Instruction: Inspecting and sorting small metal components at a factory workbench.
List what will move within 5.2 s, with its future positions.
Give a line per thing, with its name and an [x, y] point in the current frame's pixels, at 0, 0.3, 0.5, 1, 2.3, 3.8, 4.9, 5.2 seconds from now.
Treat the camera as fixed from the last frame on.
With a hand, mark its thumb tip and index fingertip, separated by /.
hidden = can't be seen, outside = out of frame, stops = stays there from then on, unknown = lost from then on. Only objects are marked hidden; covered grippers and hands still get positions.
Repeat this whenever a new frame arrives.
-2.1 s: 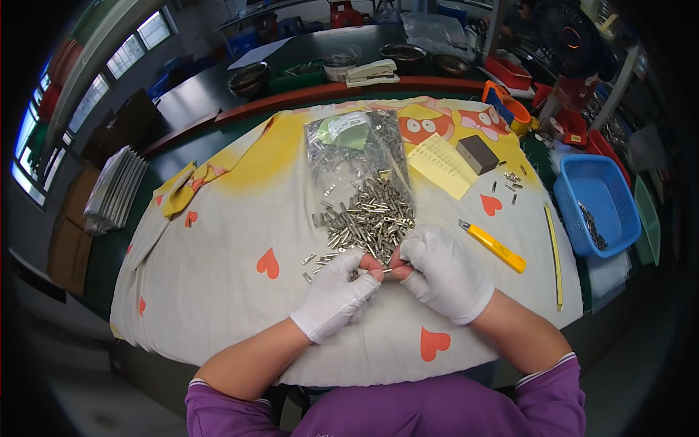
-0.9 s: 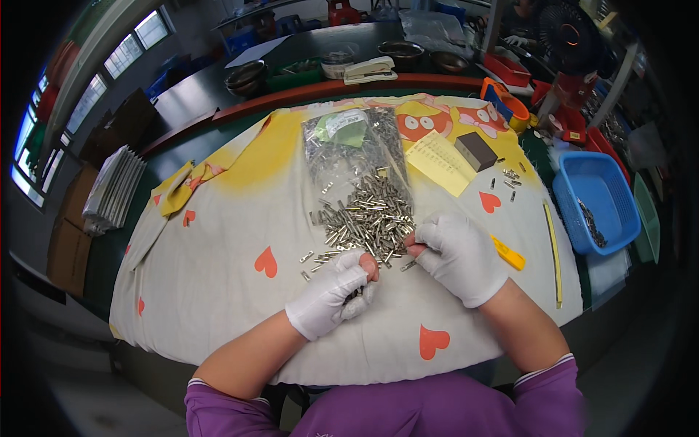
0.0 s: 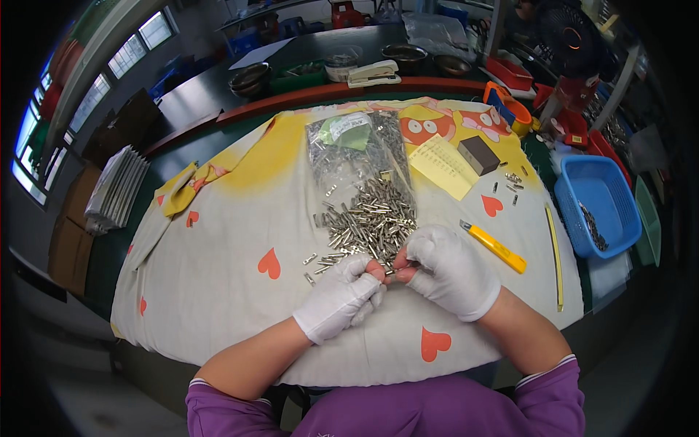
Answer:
left hand: [381, 277]/[381, 281] [380, 266]/[381, 286] [376, 265]/[381, 290] [377, 263]/[386, 288] [380, 268]/[380, 280] [374, 265]/[378, 279] [387, 279]/[380, 280] [384, 274]/[377, 273]
right hand: [406, 273]/[410, 265] [405, 274]/[408, 265] [400, 277]/[406, 268] [395, 284]/[398, 273] [401, 276]/[404, 264] [423, 249]/[422, 241] [400, 278]/[401, 268] [401, 273]/[403, 262]

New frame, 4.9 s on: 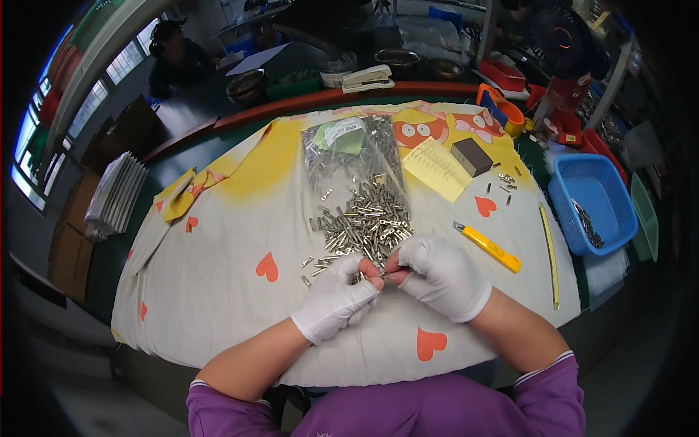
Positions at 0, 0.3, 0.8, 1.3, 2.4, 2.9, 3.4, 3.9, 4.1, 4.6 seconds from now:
left hand: [382, 280]/[376, 281] [380, 276]/[373, 275] [373, 262]/[377, 280] [367, 263]/[375, 287] [362, 258]/[370, 267] [371, 264]/[373, 266] [375, 274]/[373, 276] [373, 263]/[372, 280] [374, 271]/[377, 281] [368, 268]/[374, 285]
right hand: [395, 279]/[396, 269] [396, 274]/[398, 263] [394, 273]/[397, 262] [391, 274]/[394, 264] [404, 269]/[408, 266] [406, 270]/[407, 267] [395, 274]/[396, 262] stops

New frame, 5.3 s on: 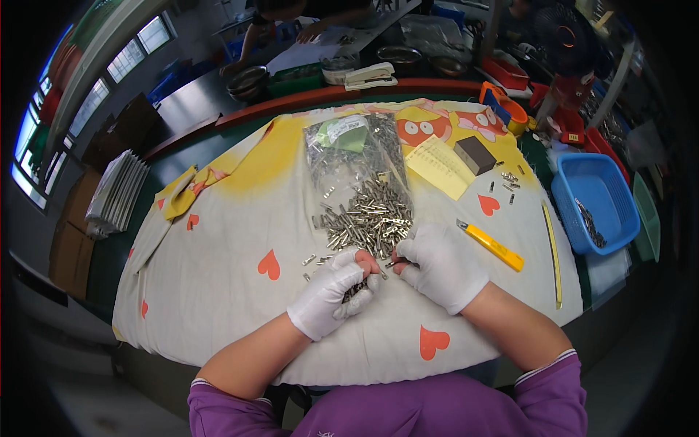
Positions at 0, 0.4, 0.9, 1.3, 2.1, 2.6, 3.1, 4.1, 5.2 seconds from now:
left hand: [366, 261]/[372, 270] [380, 271]/[375, 276] [378, 271]/[375, 277] unknown
right hand: [406, 265]/[410, 261] [398, 271]/[401, 263] [393, 276]/[395, 265] unknown

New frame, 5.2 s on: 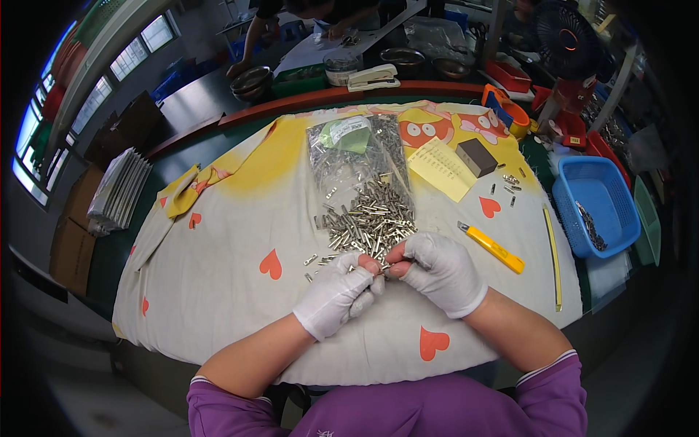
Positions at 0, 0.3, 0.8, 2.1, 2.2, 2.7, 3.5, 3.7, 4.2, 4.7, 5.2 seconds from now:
handful of silver metal clips: hidden hidden [362, 293] [571, 185] [577, 181] hidden hidden hidden hidden hidden hidden
left hand: [375, 262]/[374, 272] [376, 262]/[377, 275] [371, 262]/[379, 279] [587, 156]/[582, 165] [589, 157]/[578, 165] [538, 122]/[539, 137] [563, 171]/[566, 148] [376, 191]/[378, 172] [334, 281]/[313, 251] [389, 267]/[380, 238] [377, 242]/[379, 249]
right hand: [395, 270]/[395, 258] [394, 269]/[397, 258] [394, 271]/[394, 260] [346, 234]/[344, 218] [348, 234]/[343, 219] [369, 226]/[359, 212] [386, 219]/[383, 198] [405, 225]/[399, 223] [408, 234]/[405, 225] [430, 242]/[429, 231] [432, 260]/[428, 255]

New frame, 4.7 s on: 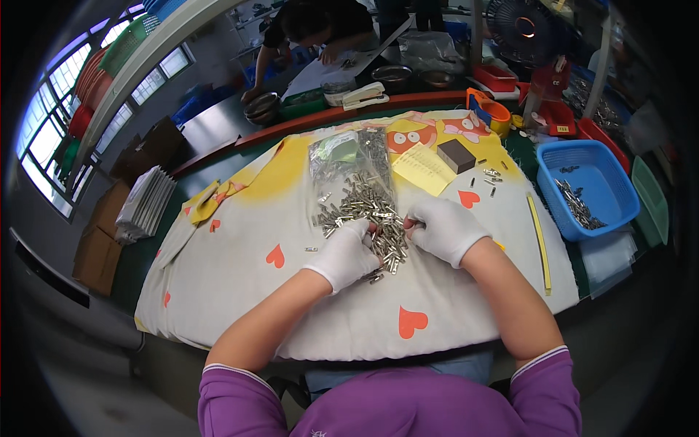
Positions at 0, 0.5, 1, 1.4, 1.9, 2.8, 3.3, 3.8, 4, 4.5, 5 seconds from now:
small silver metal clip: hidden hidden hidden [381, 256] [377, 249] [450, 191] [469, 180] stops
left hand: [378, 259]/[371, 235] [363, 235]/[367, 242] [363, 247]/[366, 248] [376, 262]/[376, 263] [370, 248]/[372, 267] [372, 247]/[376, 264] [369, 244]/[374, 260] [369, 246]/[374, 259] [369, 247]/[374, 259] [369, 247]/[371, 256] [370, 257]/[372, 261]
right hand: [414, 235]/[413, 226] [416, 252]/[413, 247] [410, 259]/[412, 253] [396, 258]/[400, 250] [391, 254]/[394, 245] [459, 196]/[460, 192] [420, 248]/[415, 243] [410, 265]/[407, 257] [399, 271]/[397, 264] [403, 261]/[403, 259] [390, 258]/[392, 249]

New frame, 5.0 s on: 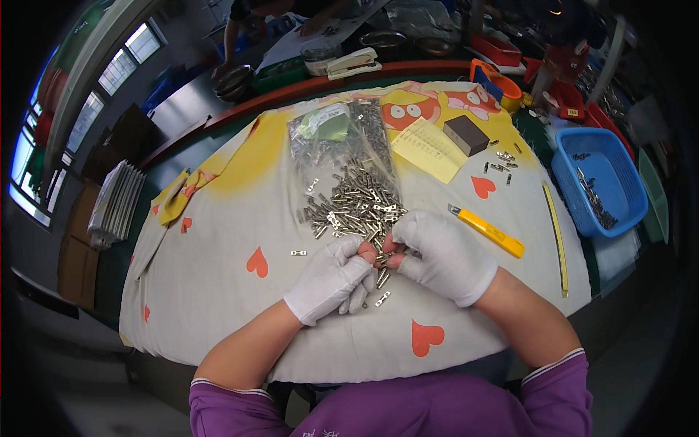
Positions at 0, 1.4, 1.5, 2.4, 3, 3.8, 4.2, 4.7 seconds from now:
left hand: [370, 258]/[372, 263] [364, 246]/[365, 252] [360, 243]/[363, 247] [373, 256]/[372, 259] [369, 242]/[369, 263] [364, 243]/[370, 269] [361, 248]/[365, 253] [377, 259]/[375, 261]

